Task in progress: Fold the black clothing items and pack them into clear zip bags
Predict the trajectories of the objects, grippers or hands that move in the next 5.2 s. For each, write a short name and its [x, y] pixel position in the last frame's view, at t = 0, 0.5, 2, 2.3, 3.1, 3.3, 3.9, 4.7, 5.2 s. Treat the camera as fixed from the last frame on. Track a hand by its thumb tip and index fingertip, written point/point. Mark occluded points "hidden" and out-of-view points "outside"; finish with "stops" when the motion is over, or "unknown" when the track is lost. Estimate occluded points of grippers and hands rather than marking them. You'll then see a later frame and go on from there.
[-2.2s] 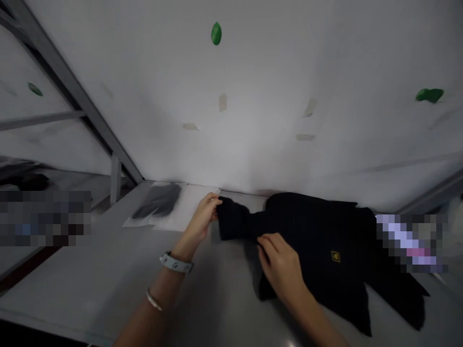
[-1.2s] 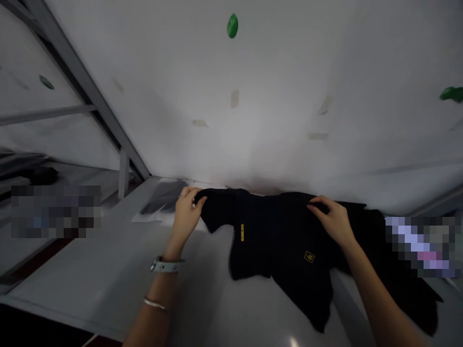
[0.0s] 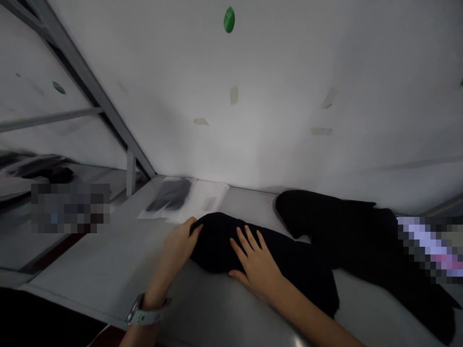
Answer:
dark navy garment with yellow logos: [269, 254] [266, 257] [262, 251] [255, 247] [261, 254] [261, 251] [260, 245] [262, 250] [260, 242]
left hand: [201, 224]/[200, 231] [258, 256]/[262, 244] [225, 235]/[224, 233] [229, 228]/[231, 220] [235, 234]/[236, 229] [244, 236]/[238, 226] [247, 227]/[245, 221] [248, 226]/[253, 218] [217, 205]/[214, 205]
right hand: [226, 275]/[229, 240] [271, 230]/[263, 215] [249, 253]/[244, 234] [264, 241]/[257, 232] [250, 258]/[253, 227] [251, 256]/[252, 226] [278, 229]/[277, 212] [258, 243]/[256, 220] [249, 265]/[248, 227]

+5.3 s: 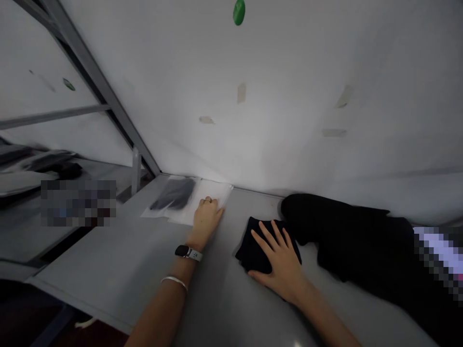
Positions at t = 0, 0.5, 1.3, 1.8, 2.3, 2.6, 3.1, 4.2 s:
dark navy garment with yellow logos: [264, 247] [264, 247] [270, 243] [269, 241] [274, 238] [272, 230] [271, 229] [261, 225]
clear zip bag: [205, 200] [205, 200] [229, 216] [232, 216] [239, 215] [239, 205] stops
left hand: [221, 207]/[218, 206] [214, 206]/[217, 209] [246, 228]/[248, 232] [250, 219]/[250, 224] [252, 226]/[252, 229] [241, 224]/[246, 223] [236, 223]/[244, 219] [238, 213]/[248, 212]
right hand: [252, 270]/[251, 231] [253, 278]/[251, 232] [276, 247]/[268, 227] [270, 261]/[253, 232] [267, 245]/[258, 221] [257, 230]/[263, 210] [257, 221]/[265, 208] [248, 232]/[244, 212]

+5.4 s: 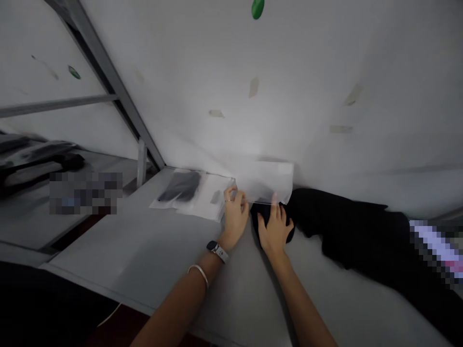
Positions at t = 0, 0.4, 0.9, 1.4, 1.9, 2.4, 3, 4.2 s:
dark navy garment with yellow logos: [272, 222] [269, 223] [261, 223] [267, 215] [272, 212] [270, 214] [265, 223] [281, 244]
clear zip bag: [263, 182] [257, 182] [252, 186] [244, 192] [241, 196] [242, 206] [225, 220] [248, 217]
left hand: [243, 203]/[247, 199] [239, 203]/[243, 201] [239, 206]/[242, 199] [242, 216]/[244, 206] [251, 213]/[249, 210] [248, 212]/[251, 206] [247, 208]/[252, 203] [268, 217]/[276, 213]
right hand: [262, 213]/[273, 196] [260, 214]/[270, 196] [255, 219]/[261, 197] [256, 213]/[258, 196] [257, 210]/[259, 195] [256, 220]/[253, 205] [249, 242]/[246, 230] [268, 261]/[265, 235]

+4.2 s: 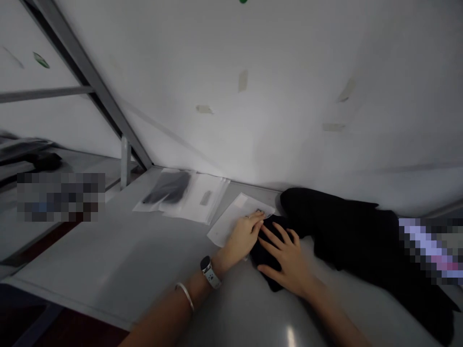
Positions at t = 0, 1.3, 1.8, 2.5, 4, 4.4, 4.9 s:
dark navy garment with yellow logos: [273, 248] [267, 232] [265, 225] [262, 217] [256, 242] [259, 216] [259, 211]
clear zip bag: [239, 220] [245, 206] [248, 200] [249, 200] [251, 228] [255, 202] [256, 202]
left hand: [260, 220]/[268, 215] [255, 225]/[263, 211] [253, 226]/[268, 213] [248, 224]/[248, 215] [257, 221]/[255, 218] [245, 224]/[245, 224] [242, 221]/[250, 218]
right hand: [260, 267]/[256, 239] [252, 236]/[251, 213] [252, 225]/[253, 207] [252, 219]/[253, 203] [244, 245]/[239, 223] [250, 214]/[254, 197] [248, 220]/[246, 201]

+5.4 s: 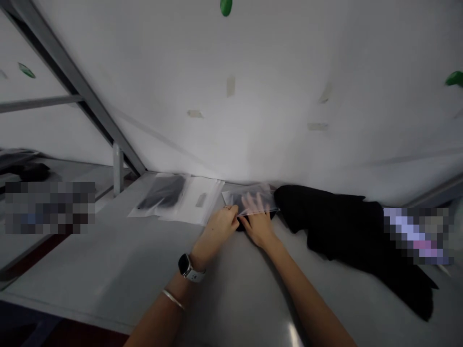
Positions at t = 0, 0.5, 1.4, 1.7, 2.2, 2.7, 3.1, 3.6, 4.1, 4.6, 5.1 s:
clear zip bag: [250, 200] [247, 199] [242, 204] [244, 203] [247, 202] [250, 205] [251, 206] [248, 209] [253, 214] stops
left hand: [233, 217]/[237, 218] [237, 223]/[240, 224] [225, 224]/[231, 228] [236, 222]/[236, 215] [231, 214]/[241, 208] [244, 225]/[243, 212] [233, 215]/[242, 212] [235, 203]/[236, 197] [238, 206]/[244, 202] [249, 213]/[252, 209] [257, 220]/[259, 207]
right hand: [241, 217]/[242, 198] [246, 213]/[248, 196] [259, 219]/[254, 207] [253, 215]/[255, 206] [261, 218]/[260, 213] [266, 221]/[271, 222] [275, 225]/[269, 222] [277, 212]/[280, 211] [283, 205]/[283, 205] [283, 209]/[285, 211] [281, 206]/[280, 209]

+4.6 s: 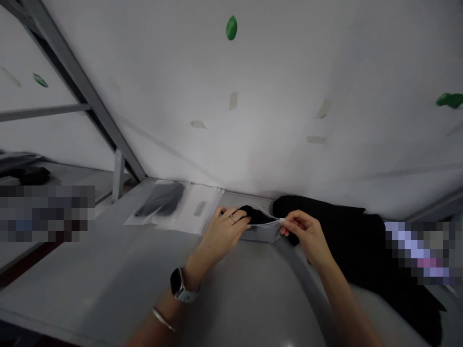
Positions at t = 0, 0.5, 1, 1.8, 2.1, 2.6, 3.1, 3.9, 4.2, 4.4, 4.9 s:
dark navy garment with yellow logos: [255, 220] [253, 222] [247, 226] [239, 228] [240, 228] [261, 227] [263, 227] [181, 186] [149, 194] [150, 193] [157, 196]
clear zip bag: [255, 227] [255, 227] [248, 230] [242, 232] [244, 231] [263, 228] [264, 227] [182, 186] [150, 193] [151, 192] [158, 195]
left hand: [248, 225]/[252, 220] [256, 233]/[258, 219] [263, 237]/[268, 229] [266, 235]/[267, 234] [259, 231]/[264, 232] [242, 214]/[243, 216] [234, 207]/[237, 213] [175, 193]/[176, 184] [147, 202]/[146, 193] [145, 201]/[147, 192] [158, 207]/[152, 193]
right hand: [283, 221]/[285, 223] [281, 218]/[280, 222] [282, 225]/[281, 226] [269, 236]/[272, 239] [272, 235]/[273, 239] [299, 222]/[301, 226] [288, 231]/[288, 208] [278, 224]/[276, 213] [278, 223]/[274, 216] [277, 222]/[273, 217] [293, 220]/[295, 207]

